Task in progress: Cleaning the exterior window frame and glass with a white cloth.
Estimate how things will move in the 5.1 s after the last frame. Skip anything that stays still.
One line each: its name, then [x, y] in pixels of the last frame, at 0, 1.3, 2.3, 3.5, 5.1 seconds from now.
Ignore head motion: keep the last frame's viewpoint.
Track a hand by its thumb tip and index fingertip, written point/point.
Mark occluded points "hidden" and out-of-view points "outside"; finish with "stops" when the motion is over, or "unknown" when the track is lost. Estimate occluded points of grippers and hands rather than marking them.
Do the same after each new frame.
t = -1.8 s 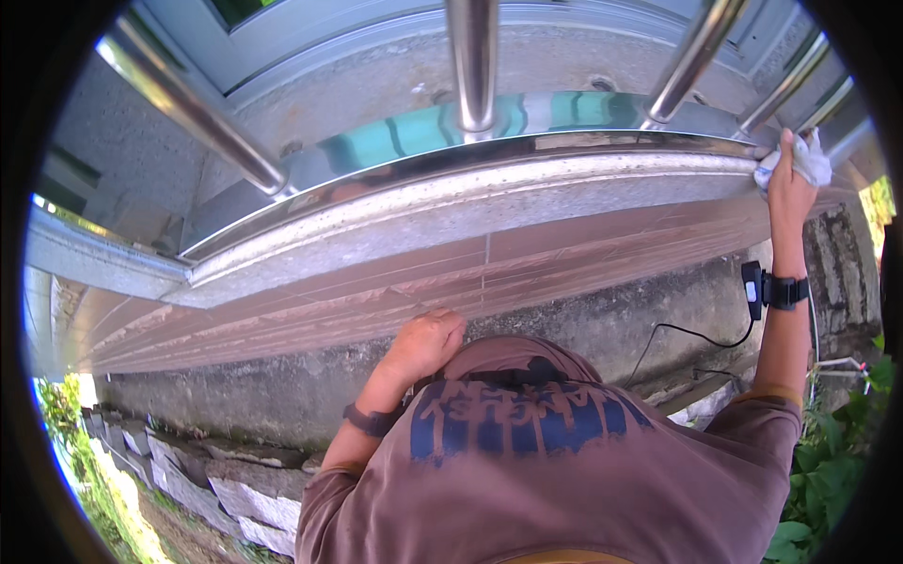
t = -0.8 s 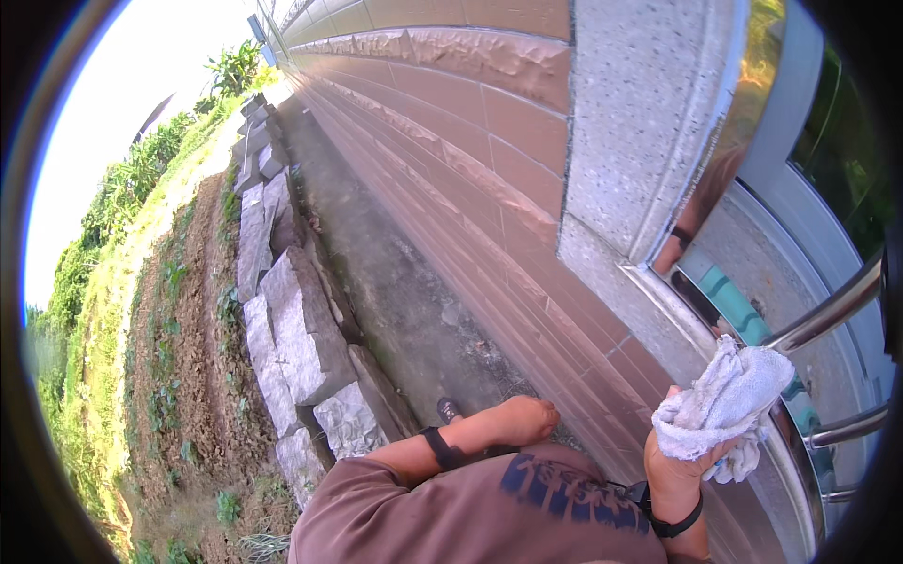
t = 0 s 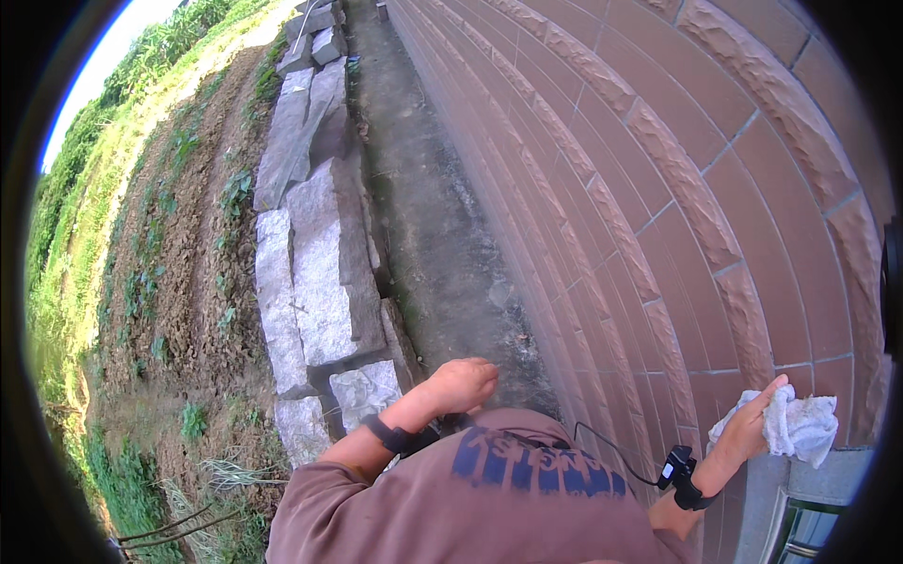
white cloth: [792, 426] [757, 443] [655, 58] [542, 8] [448, 1]
left hand: [492, 380]/[492, 374] [536, 229]/[538, 227] [471, 173]/[476, 171] [407, 116]/[407, 118] [382, 52]/[382, 55]
right hand: [778, 370]/[799, 379] [759, 394]/[785, 428] [635, 63]/[675, 41] [524, 15]/[553, 1] outside

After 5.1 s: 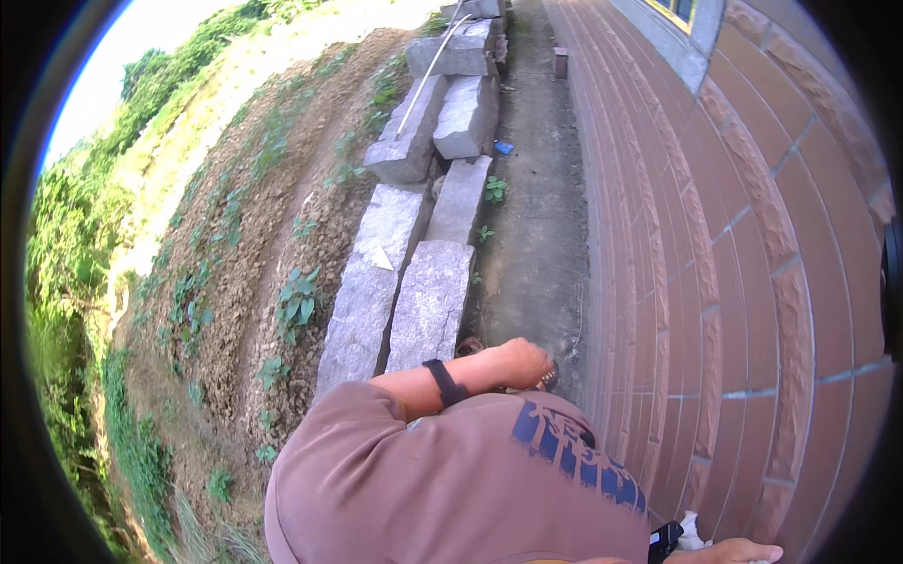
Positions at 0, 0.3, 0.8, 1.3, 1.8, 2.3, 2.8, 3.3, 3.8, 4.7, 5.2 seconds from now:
white cloth: [691, 533] [829, 379] [814, 182] [762, 132] [775, 140] [770, 114] [772, 114] [771, 110] [762, 105] [751, 94] [735, 94]
left hand: [539, 365]/[538, 359] [556, 323]/[553, 319] [531, 254]/[528, 255] [483, 225]/[478, 224] [488, 200]/[485, 200] [490, 191]/[491, 194] [491, 200]/[489, 200] [484, 204]/[482, 203] stops
right hand: [788, 550]/[778, 563] [805, 323]/[821, 334] [780, 159]/[793, 178] [736, 123]/[743, 141] [747, 131]/[753, 147] [745, 125]/[752, 139] [749, 128]/[756, 140] [749, 127]/[757, 138] [744, 122]/[752, 131] [742, 114]/[750, 122] [736, 104]/[744, 111]

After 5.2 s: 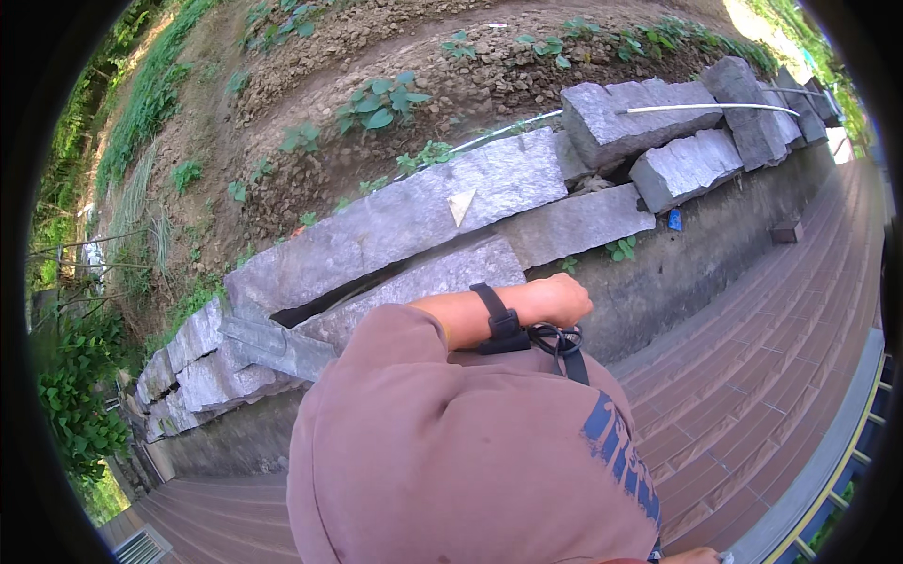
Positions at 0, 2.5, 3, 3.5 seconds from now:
white cloth: [725, 557] [803, 503] hidden hidden
left hand: [570, 318]/[572, 309] [693, 277]/[690, 275] [717, 253]/[711, 253] [725, 252]/[721, 251]
right hand: [716, 558]/outside [806, 488]/[795, 504] unknown

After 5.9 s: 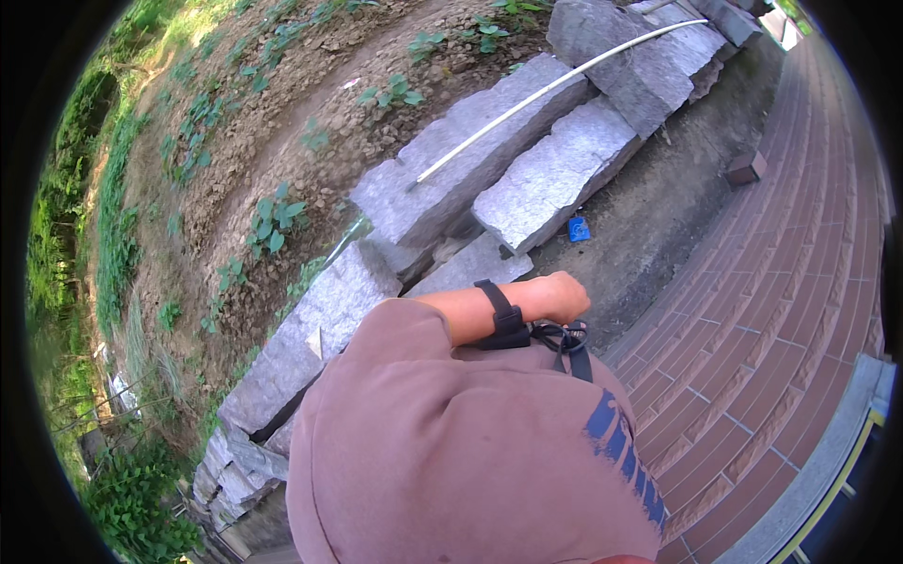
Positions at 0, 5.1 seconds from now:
left hand: [566, 313]/[569, 306] [497, 344]/[499, 338]

